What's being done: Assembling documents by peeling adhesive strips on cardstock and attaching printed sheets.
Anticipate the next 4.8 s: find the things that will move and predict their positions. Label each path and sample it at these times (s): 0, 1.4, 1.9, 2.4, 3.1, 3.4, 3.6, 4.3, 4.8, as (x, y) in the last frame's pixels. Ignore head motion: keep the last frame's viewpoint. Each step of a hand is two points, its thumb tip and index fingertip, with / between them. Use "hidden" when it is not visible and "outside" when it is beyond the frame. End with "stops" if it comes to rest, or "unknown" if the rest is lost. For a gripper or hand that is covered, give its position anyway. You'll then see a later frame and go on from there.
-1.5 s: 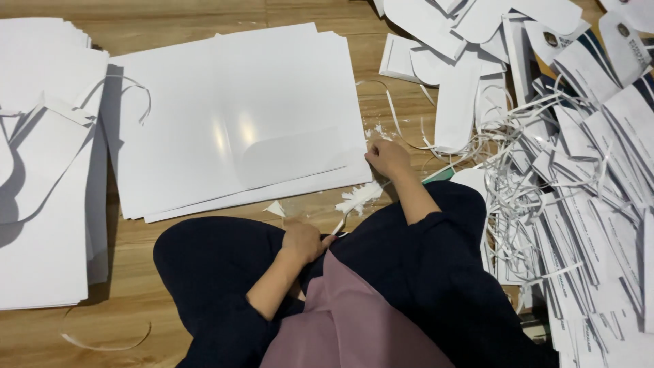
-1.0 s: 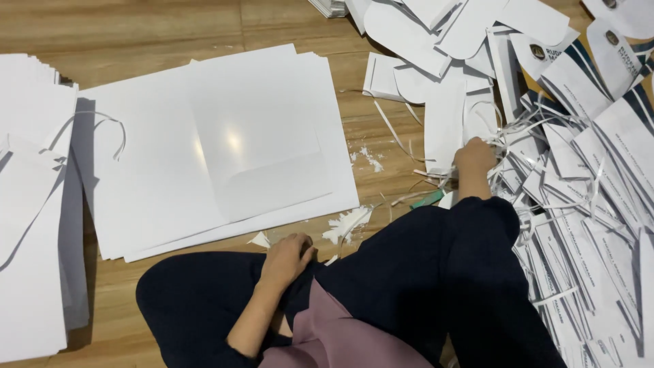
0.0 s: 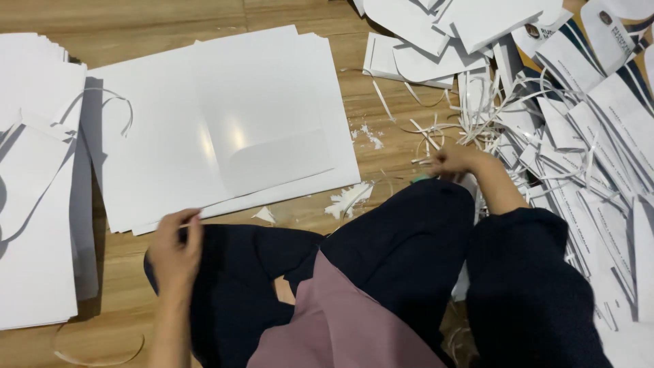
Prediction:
green lighter-shaped pressing tool: (421, 179) (311, 145) (289, 176) (266, 210) (390, 175) stops
printed cardstock folder with pocket: (207, 128) (207, 128) (207, 128) (207, 128) (207, 128) (213, 131) (230, 128) (245, 103) (257, 107)
left hand: (195, 217)/(198, 212) (298, 180)/(289, 144) (303, 157)/(290, 146) (311, 156)/(290, 147) (228, 198)/(214, 174) (235, 201)/(224, 179) (263, 196)/(249, 177) (205, 144)/(216, 140) (221, 141)/(230, 140)
right hand: (427, 175)/(440, 173) (317, 153)/(316, 142) (302, 191)/(303, 186) (277, 213)/(278, 198) (319, 176)/(332, 170) (324, 170)/(339, 167) (347, 154)/(353, 152) (218, 194)/(213, 177) (251, 178)/(245, 170)

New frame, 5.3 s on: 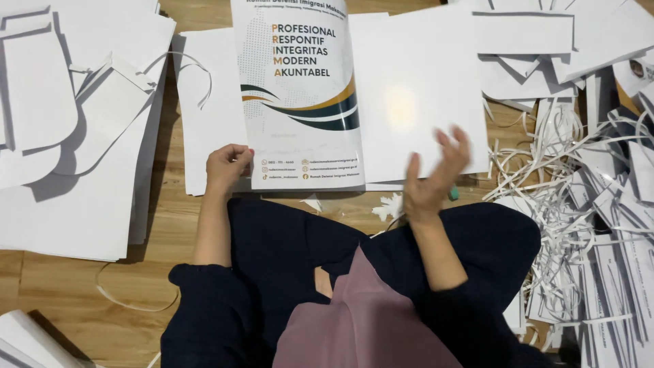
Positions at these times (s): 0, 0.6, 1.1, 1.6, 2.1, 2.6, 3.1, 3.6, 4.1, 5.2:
printed cardstock folder with pocket: (299, 92) (332, 93) (336, 99) (337, 101) (338, 94) (337, 96) (340, 100) (338, 100) (334, 99) (332, 99)
left hand: (251, 154)/(250, 151) (277, 142)/(273, 144) (283, 144)/(276, 146) (280, 138)/(276, 143) (287, 142)/(281, 144) (286, 139)/(282, 143) (291, 161)/(290, 161) (288, 160)/(287, 159) (285, 158)/(283, 159) (280, 161)/(280, 160)
right hand: (413, 148)/(436, 131) (359, 123)/(373, 97) (361, 128)/(369, 103) (360, 128)/(367, 103) (370, 117)/(389, 89) (370, 116)/(388, 96) (379, 120)/(396, 102) (377, 120)/(388, 101) (367, 123)/(382, 102) (348, 128)/(365, 104)

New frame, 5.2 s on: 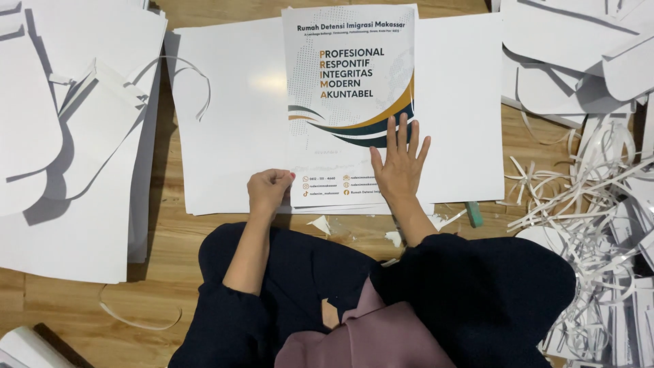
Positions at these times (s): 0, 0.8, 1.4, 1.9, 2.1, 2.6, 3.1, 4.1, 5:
printed cardstock folder with pocket: (352, 106) (352, 109) (352, 108) (353, 109) (353, 108) (351, 107) (350, 108) (351, 119) (350, 120)
left hand: (291, 179)/(291, 176) (292, 179)/(292, 176) (294, 181)/(291, 177) (297, 179)/(295, 176) (294, 179)/(294, 176) (294, 180)/(295, 180) (341, 197)/(359, 148) (337, 193)/(358, 152) (410, 200)/(426, 180)
right hand: (371, 147)/(391, 119) (359, 153)/(381, 119) (359, 153)/(379, 120) (363, 147)/(379, 118) (363, 146)/(378, 118) (348, 152)/(371, 119) (356, 156)/(370, 121) (400, 39)/outside (452, 211)/(474, 192)

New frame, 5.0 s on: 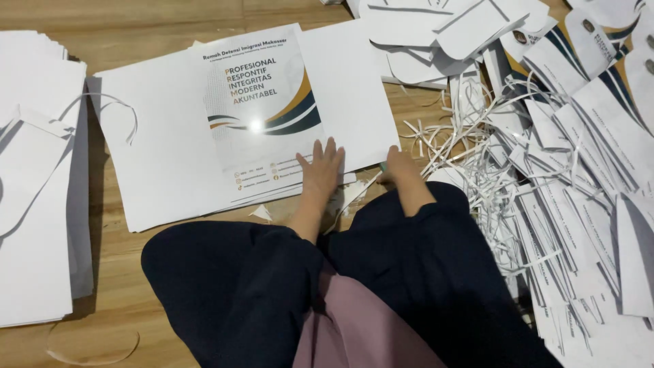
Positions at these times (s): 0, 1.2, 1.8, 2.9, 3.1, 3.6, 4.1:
green lighter-shaped pressing tool: (385, 168) (291, 143) (305, 210) (315, 229) stops
printed cardstock folder with pocket: (262, 114) (238, 115) (240, 119) hidden hidden hidden hidden
white creased cardstock sheet: (347, 97) (347, 97) (347, 97) (300, 118) (282, 119) (242, 126) (234, 127)
white rounded pocket flap: hidden hidden hidden (31, 173) (31, 173) (31, 173) (20, 162)
left hand: (332, 170)/(341, 152) (288, 187)/(269, 141) (273, 173)/(271, 144) (292, 205)/(263, 166) (264, 188)/(238, 161) (100, 178)/(48, 156) (100, 162)/(28, 132)
right hand: (379, 179)/(392, 159) (299, 147)/(301, 147) (312, 204)/(309, 201) (576, 123)/(584, 117) (464, 138)/(482, 114) (309, 172)/(328, 131) (309, 168)/(326, 129)

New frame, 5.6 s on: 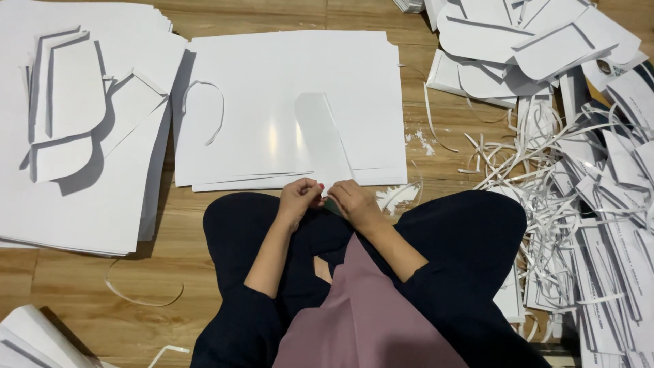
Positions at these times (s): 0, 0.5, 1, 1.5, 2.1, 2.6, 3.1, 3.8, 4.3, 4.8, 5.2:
white rounded pocket flap: (324, 141) (317, 147) (312, 137) (325, 145) (340, 141) (349, 135) (352, 145) (354, 149) stops
white tape backing strip: hidden hidden (389, 152) (491, 176) hidden hidden hidden hidden hidden hidden hidden
left hand: (323, 186)/(321, 188) (322, 189)/(322, 190) (312, 183)/(313, 185) (316, 183)/(316, 184) (301, 154)/(300, 158) (303, 156)/(298, 157) (305, 167)/(301, 167) stops
right hand: (329, 192)/(330, 192) (328, 191)/(329, 192) (413, 152)/(414, 155) (480, 165)/(484, 155) (396, 146)/(399, 143) (399, 149)/(403, 147) (399, 158)/(400, 156) stops

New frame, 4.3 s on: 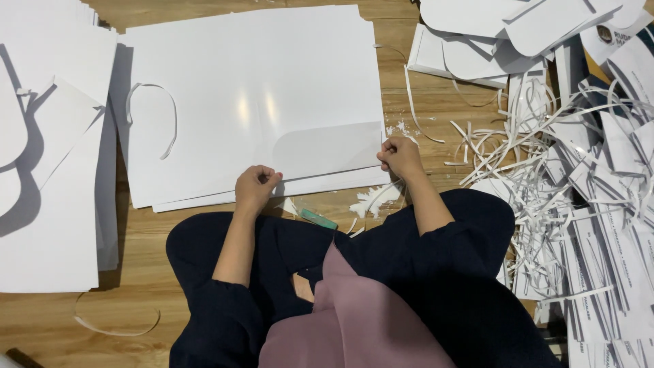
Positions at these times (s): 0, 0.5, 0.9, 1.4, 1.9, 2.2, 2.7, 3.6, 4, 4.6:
green lighter-shaped pressing tool: (319, 219) (319, 219) (319, 219) (319, 219) (319, 219) (319, 219) (319, 219) (319, 219) (332, 190) (354, 139)
left hand: (279, 176)/(274, 179) (278, 176)/(275, 179) (279, 174)/(274, 177) (280, 175)/(275, 178) (280, 175)/(275, 178) (279, 174)/(275, 177) (280, 174)/(273, 176) (345, 167)/(339, 139) (321, 164)/(335, 144) (323, 158)/(329, 151)
right hand: (380, 154)/(381, 152) (379, 155)/(381, 152) (380, 155)/(381, 152) (381, 156)/(381, 153) (380, 157)/(381, 154) (380, 157)/(381, 154) (380, 157)/(381, 153) (370, 167)/(376, 159) (312, 217)/(312, 219) (359, 148)/(365, 142)

